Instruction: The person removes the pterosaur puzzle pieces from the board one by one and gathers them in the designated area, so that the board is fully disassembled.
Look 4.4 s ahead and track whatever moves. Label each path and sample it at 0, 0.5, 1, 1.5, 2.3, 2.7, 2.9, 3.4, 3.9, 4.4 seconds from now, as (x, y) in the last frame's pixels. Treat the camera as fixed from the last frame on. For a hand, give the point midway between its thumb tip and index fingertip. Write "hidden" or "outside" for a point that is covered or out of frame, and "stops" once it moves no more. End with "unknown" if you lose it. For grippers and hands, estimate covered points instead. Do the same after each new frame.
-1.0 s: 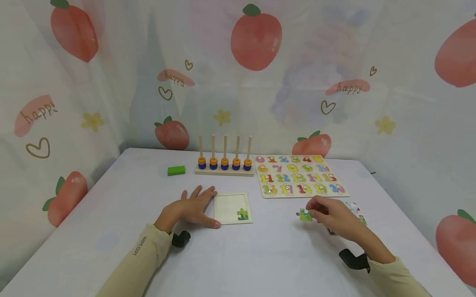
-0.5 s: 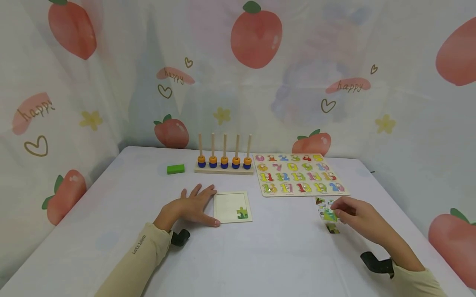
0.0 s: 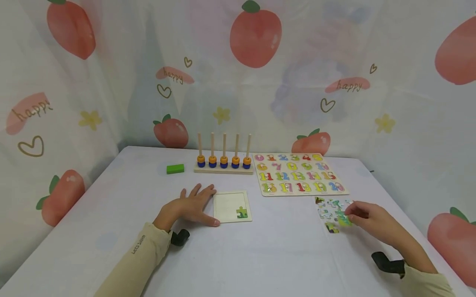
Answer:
light green jigsaw piece: (343, 220) (348, 227) stops
right hand: (354, 216) (358, 220) (357, 222) (356, 221) (318, 212) (292, 208) (282, 207) (265, 205) (251, 206) (249, 212)

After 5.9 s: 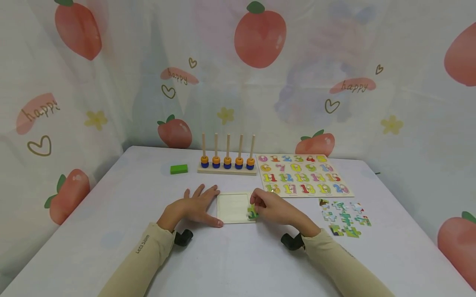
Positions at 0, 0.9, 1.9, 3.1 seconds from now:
green corner jigsaw piece: (252, 213) (285, 211) (343, 216) hidden
right hand: (262, 206) (291, 205) (347, 209) unknown

